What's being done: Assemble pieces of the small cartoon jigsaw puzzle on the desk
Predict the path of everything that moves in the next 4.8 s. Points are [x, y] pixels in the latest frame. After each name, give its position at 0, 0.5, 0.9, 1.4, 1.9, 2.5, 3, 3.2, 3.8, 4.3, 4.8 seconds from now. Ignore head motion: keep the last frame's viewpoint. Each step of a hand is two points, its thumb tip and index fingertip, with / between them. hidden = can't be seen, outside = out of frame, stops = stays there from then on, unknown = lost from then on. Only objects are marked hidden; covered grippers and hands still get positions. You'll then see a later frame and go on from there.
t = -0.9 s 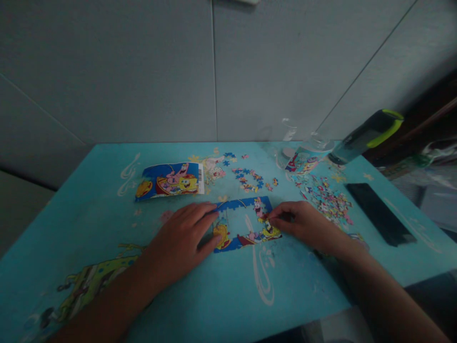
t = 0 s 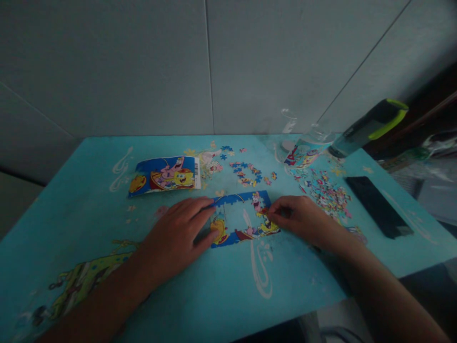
small yellow puzzle piece: hidden hidden hidden hidden hidden [250, 183] [260, 211] [258, 214] [259, 211] [259, 214] [259, 209]
right hand: [271, 215]/[268, 217] [270, 215]/[268, 218] [270, 216]/[264, 217] [269, 224]/[262, 224] [268, 211]/[264, 214] [251, 182]/[250, 174] [266, 215]/[261, 216] [263, 217]/[259, 219] [266, 214]/[259, 214] [264, 222]/[257, 218] [268, 217]/[257, 211]

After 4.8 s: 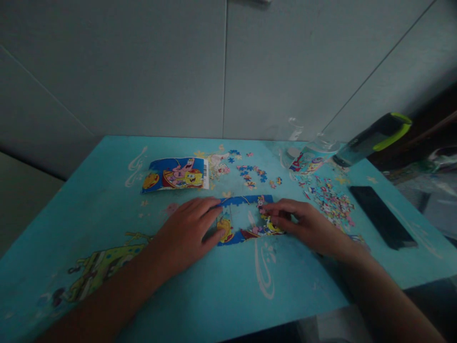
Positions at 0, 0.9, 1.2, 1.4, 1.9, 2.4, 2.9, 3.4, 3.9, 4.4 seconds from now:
small yellow puzzle piece: [264, 212] [262, 223] [263, 224] [263, 224] [264, 224] [274, 218] [270, 216] [269, 217] [267, 217] [266, 220]
left hand: [221, 228]/[224, 210] [222, 227]/[229, 211] [235, 237]/[246, 230] [263, 266]/[269, 246] [283, 276]/[279, 244] [279, 272]/[278, 246] stops
right hand: [273, 220]/[262, 213] [269, 228]/[262, 229] [268, 228]/[261, 228] [267, 228]/[262, 228] [268, 224]/[266, 228] [277, 216]/[277, 219] [276, 219]/[268, 219] [274, 221]/[269, 221] [274, 226]/[266, 220] [270, 226]/[267, 223]

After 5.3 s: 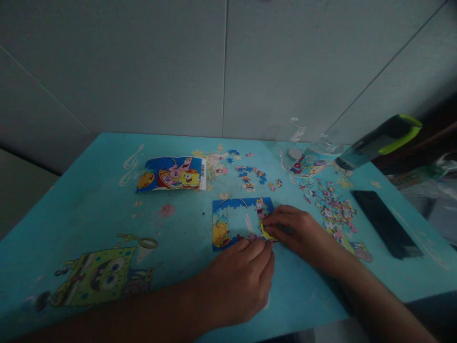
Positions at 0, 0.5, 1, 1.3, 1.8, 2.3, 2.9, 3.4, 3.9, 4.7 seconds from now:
right hand: [268, 229]/[261, 229] [267, 230]/[260, 234] [275, 229]/[261, 227] [273, 235]/[260, 231] [273, 238]/[261, 236] [274, 236]/[262, 234] [273, 228]/[262, 226] [270, 235]/[268, 234] [269, 238]/[266, 235] [285, 201]/[277, 196]

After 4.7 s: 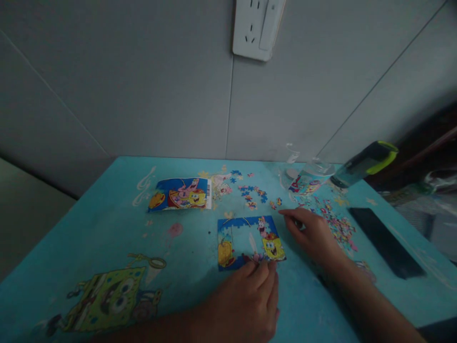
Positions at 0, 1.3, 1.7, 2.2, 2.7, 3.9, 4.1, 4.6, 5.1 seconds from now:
small orange multicolored puzzle piece: [273, 205] [272, 208] [268, 220] [271, 218] [265, 228] [276, 211] hidden hidden hidden
right hand: [286, 219]/[278, 214] [277, 211]/[276, 209] [273, 222]/[269, 223] [279, 220]/[271, 217] [273, 227]/[263, 229] [281, 210]/[277, 207] [278, 207]/[275, 204] [267, 193]/[266, 194] [258, 189]/[258, 188]

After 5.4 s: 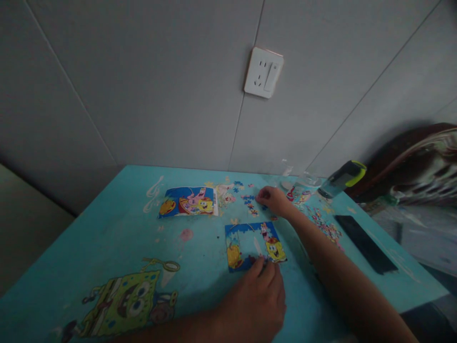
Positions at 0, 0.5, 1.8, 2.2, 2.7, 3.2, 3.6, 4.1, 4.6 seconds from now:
small pink and blue puzzle piece: [258, 199] [272, 234] [268, 237] [267, 237] [270, 225] [265, 217] stops
small pink puzzle piece: hidden hidden hidden hidden hidden hidden hidden [233, 200] [265, 243]
left hand: [289, 306]/[284, 277] [286, 303]/[282, 277] [289, 307]/[283, 276] [290, 306]/[283, 276] [281, 295]/[282, 275] [280, 289]/[280, 276] [282, 290]/[280, 274] [286, 306]/[283, 278] [285, 305]/[283, 277]
right hand: [257, 199]/[259, 199] [278, 233]/[270, 235] [273, 239]/[267, 235] [271, 239]/[265, 235] [274, 226]/[268, 225] [270, 218]/[264, 214] [254, 210]/[249, 206] [236, 202]/[237, 202] [270, 239]/[265, 243]

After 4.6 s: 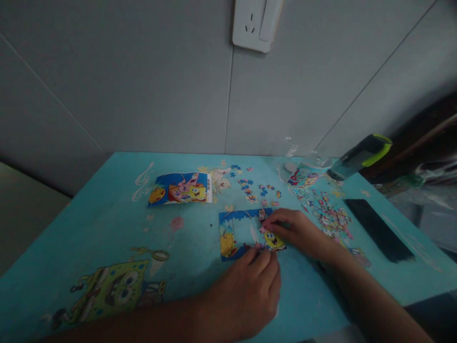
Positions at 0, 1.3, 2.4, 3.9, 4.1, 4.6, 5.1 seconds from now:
right hand: [267, 226]/[263, 229] [264, 229]/[261, 230] [270, 232]/[260, 234] [285, 205]/[277, 204] [284, 207]/[277, 204] stops

